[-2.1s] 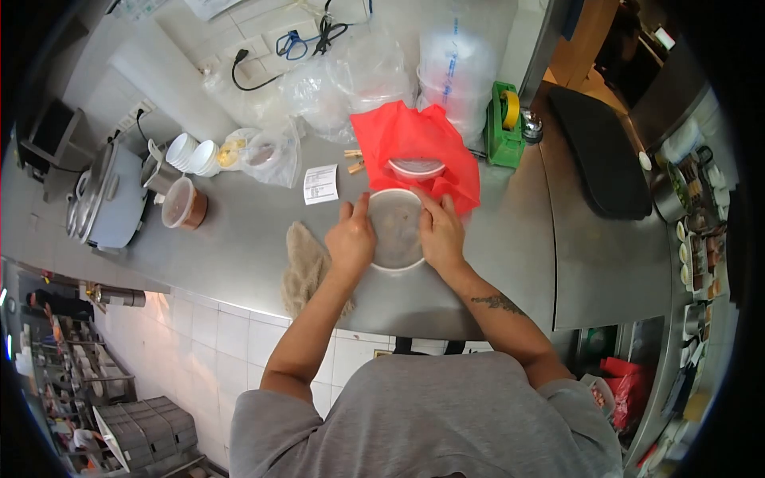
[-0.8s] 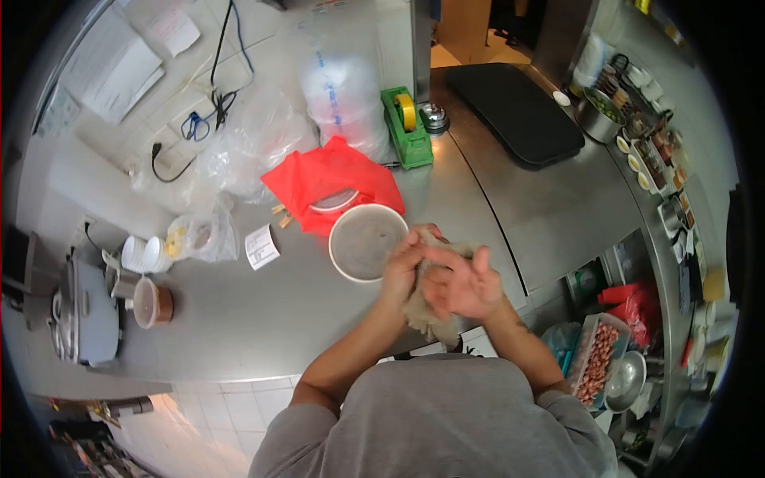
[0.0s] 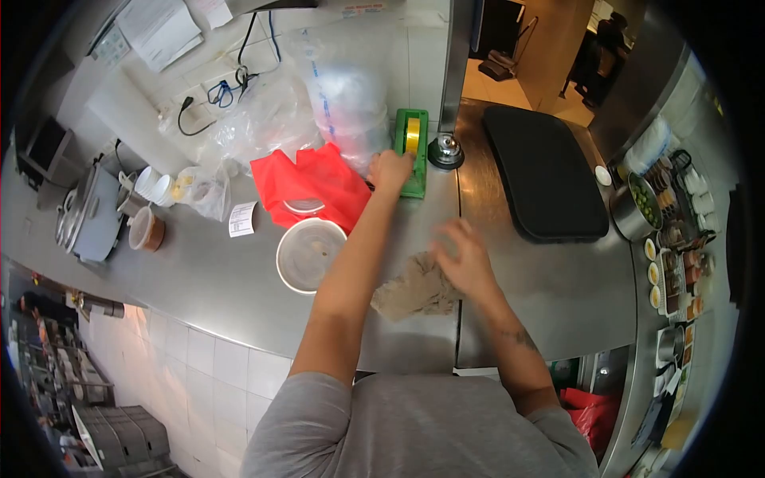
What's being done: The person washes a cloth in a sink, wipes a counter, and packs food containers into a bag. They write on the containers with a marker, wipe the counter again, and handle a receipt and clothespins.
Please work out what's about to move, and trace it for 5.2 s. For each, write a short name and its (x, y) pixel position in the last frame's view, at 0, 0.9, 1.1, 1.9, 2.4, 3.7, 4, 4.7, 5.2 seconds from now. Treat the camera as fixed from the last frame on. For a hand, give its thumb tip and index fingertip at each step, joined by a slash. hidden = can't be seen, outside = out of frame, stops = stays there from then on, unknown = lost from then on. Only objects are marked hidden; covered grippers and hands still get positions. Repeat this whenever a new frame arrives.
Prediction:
white lidded food container: (311, 255) (311, 255) (311, 255) (326, 255) (317, 272) (371, 272) stops
clear tape strip: hidden (395, 245) (377, 247) (327, 258) hidden hidden hidden hidden hidden
clear tape strip: hidden hidden hidden hidden hidden (392, 224) (388, 252) (370, 257) (372, 271)
left hand: (408, 155)/(394, 155) (376, 322)/(371, 322) (347, 316)/(345, 316) (294, 275)/(293, 271) (313, 311)/(301, 273) (386, 259)/(382, 265) (381, 330)/(378, 329) (346, 331)/(345, 334) (351, 308)/(339, 304)
right hand: (428, 250)/(431, 235) (410, 172)/(405, 172) (408, 171)/(405, 170) (360, 256)/(371, 233) (326, 278)/(341, 260) (426, 178)/(414, 187) (408, 171)/(404, 173) (393, 190)/(400, 164) (388, 241)/(388, 221)

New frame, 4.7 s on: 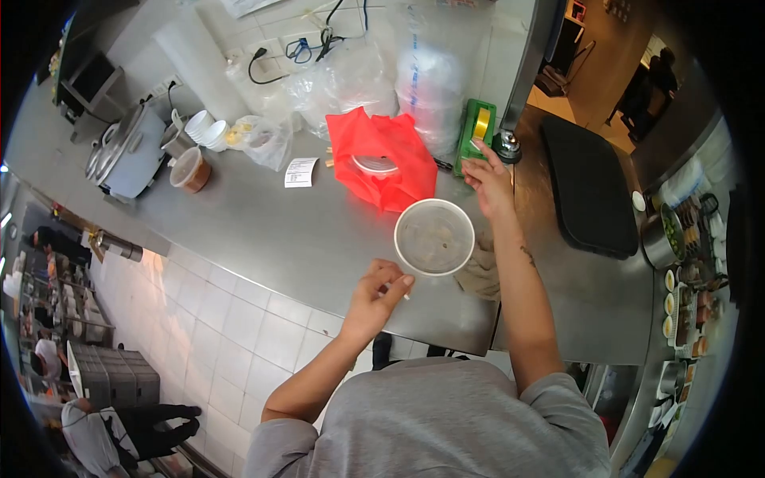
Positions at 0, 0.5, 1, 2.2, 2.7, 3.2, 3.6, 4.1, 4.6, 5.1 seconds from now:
white lidded food container: (434, 237) (433, 241) (393, 248) (278, 211) stops
beige cloth: (480, 269) (480, 269) (480, 269) (486, 274) (495, 276) (490, 271) stops
black marker: (445, 165) (445, 165) (445, 165) (445, 165) (468, 160) (437, 249) (265, 191) (232, 204) (234, 201) (238, 203)
black marker cap: hidden hidden hidden hidden hidden (447, 276) (517, 292) (535, 302) stops
clear tape strip: (441, 220) (430, 240) hidden hidden hidden hidden hidden hidden hidden hidden
left hand: (412, 283)/(408, 288) (405, 271)/(394, 265) (392, 292)/(386, 263) (405, 196)/(413, 188) (462, 168)/(459, 165) (457, 234)/(457, 246) (244, 174)/(280, 176) (247, 200)/(243, 202) (249, 198)/(244, 202) (256, 196)/(249, 200)
right hand: (466, 166)/(474, 145) (448, 215)/(449, 197) (422, 222)/(412, 223) (461, 261)/(470, 242) (477, 273)/(492, 248) (437, 279)/(443, 274) (508, 296)/(510, 292) (529, 298)/(532, 293) stops

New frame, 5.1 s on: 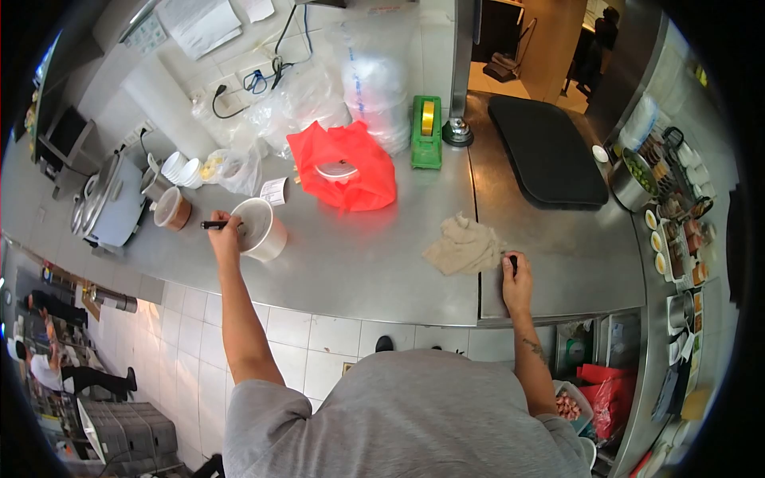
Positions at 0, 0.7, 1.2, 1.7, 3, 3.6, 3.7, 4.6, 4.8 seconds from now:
black marker: (220, 225) (222, 227) (227, 226) (228, 226) (233, 224) (229, 225) (227, 227) (279, 166) (292, 171)
black marker cap: (513, 263) (515, 261) (514, 261) (514, 261) hidden (514, 263) (506, 262) (319, 163) (323, 174)
left hand: (235, 216)/(229, 221) (236, 216)/(235, 218) (236, 217)/(236, 219) (239, 218)/(239, 219) (246, 216)/(244, 216) (210, 209)/(223, 222) (207, 212)/(223, 224) (278, 162)/(280, 178) (292, 171)/(298, 185)

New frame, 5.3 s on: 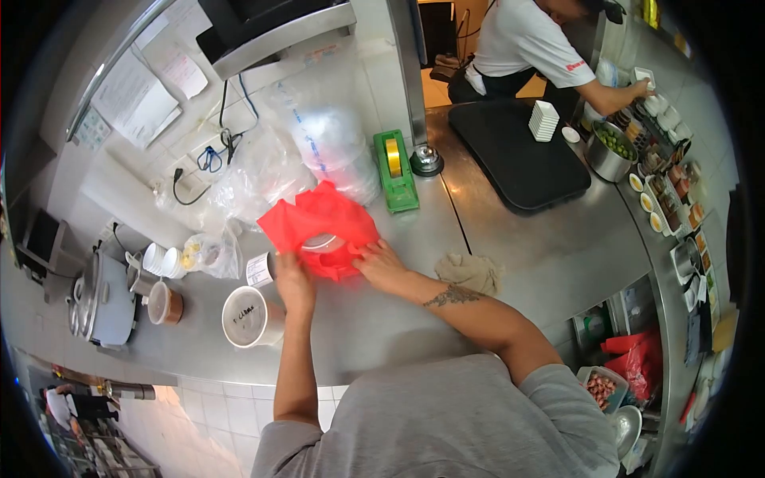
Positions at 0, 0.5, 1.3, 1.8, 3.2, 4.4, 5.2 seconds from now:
white lidded food container: (250, 317) (250, 317) (250, 317) (247, 317) (251, 298) (343, 235) (347, 224)
white lidded food container: (320, 243) (323, 248) (270, 354) (307, 313) stops
red bag: (322, 231) (316, 236) (370, 258) (379, 254) (385, 237) (375, 242) (376, 223)
black marker cap: (295, 293) (281, 305) stops
left hand: (306, 263)/(296, 254) (306, 248)/(309, 237) (274, 393)/(274, 387) (232, 334)/(229, 332) (235, 316)/(241, 300) (337, 226)/(347, 217) (328, 223)/(334, 210)
right hand: (364, 272)/(356, 257) (358, 274)/(361, 261) (400, 223)/(406, 197) (400, 240)/(407, 209) (407, 213)/(412, 202) (440, 220)/(435, 206) (428, 233)/(440, 180)

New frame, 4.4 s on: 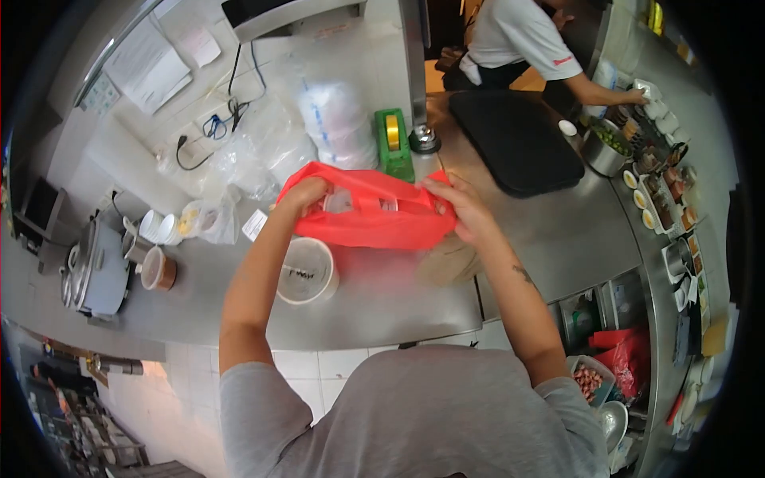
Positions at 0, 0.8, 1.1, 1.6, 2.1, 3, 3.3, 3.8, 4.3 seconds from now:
white lidded food container: (339, 201) (344, 188) (346, 200) (352, 203) (353, 211) (333, 211) (333, 211) hidden hidden
white lidded food container: (306, 270) (306, 270) (306, 270) (306, 270) (306, 270) (304, 272) (266, 258) (308, 191) (305, 182)
red bag: (371, 209) (371, 190) (378, 197) (364, 224) (372, 226) (348, 225) (354, 227) (353, 225) (337, 210)
left hand: (335, 191)/(345, 184) (326, 187)/(333, 176) (352, 218)/(356, 205) (356, 236)/(358, 222) (349, 237)/(355, 225) (277, 276)/(276, 273) (233, 263)/(232, 249) (275, 194)/(274, 183) (278, 178)/(271, 174)
right hand: (433, 181)/(429, 170) (422, 190)/(434, 141) (423, 187)/(424, 154) (393, 245)/(382, 232) (401, 259)/(387, 240) (372, 260)/(371, 249) (365, 213)/(345, 202) (285, 140)/(297, 146) (335, 174)/(332, 139)

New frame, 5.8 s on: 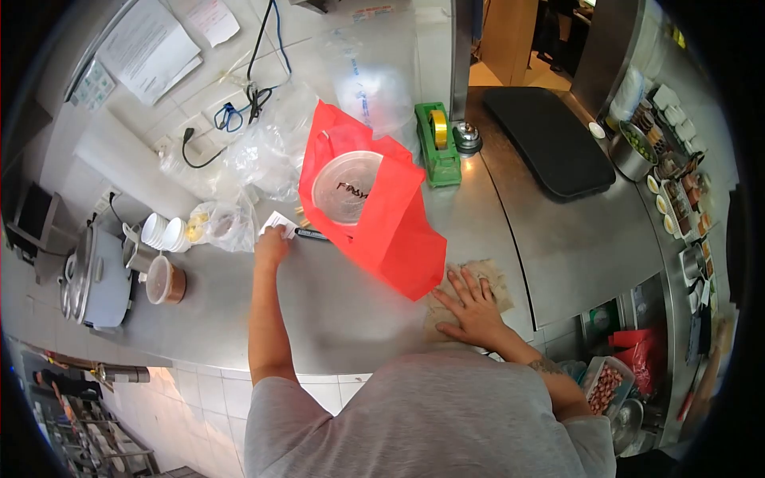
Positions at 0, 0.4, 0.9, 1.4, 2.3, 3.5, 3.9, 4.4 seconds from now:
beige cloth: (470, 301) (460, 302) (460, 302) (460, 302) (402, 279) (298, 221) (271, 262) (228, 262)
red bag: (373, 206) (375, 205) (388, 201) (373, 177) stops
white paper receipt: (279, 225) (270, 228) (270, 228) (270, 228) (275, 227) (209, 305) (180, 319) (177, 354)
wooden clothespins: (302, 220) (304, 213) (316, 205) (281, 238) (280, 232) (219, 316) (193, 330) (193, 366)
left hand: (283, 238)/(283, 228) (305, 233)/(307, 219) (309, 212)/(307, 203) (289, 241)/(284, 230) (283, 238)/(268, 229) (223, 315)/(222, 303) (199, 328)/(197, 318) (197, 364)/(196, 353)
right hand: (442, 328)/(440, 291) (428, 253)/(438, 229) (387, 232)/(393, 206) (431, 216)/(442, 200) (373, 297)/(366, 265) (259, 221)/(259, 204) (235, 268)/(234, 249) (201, 274)/(195, 257)

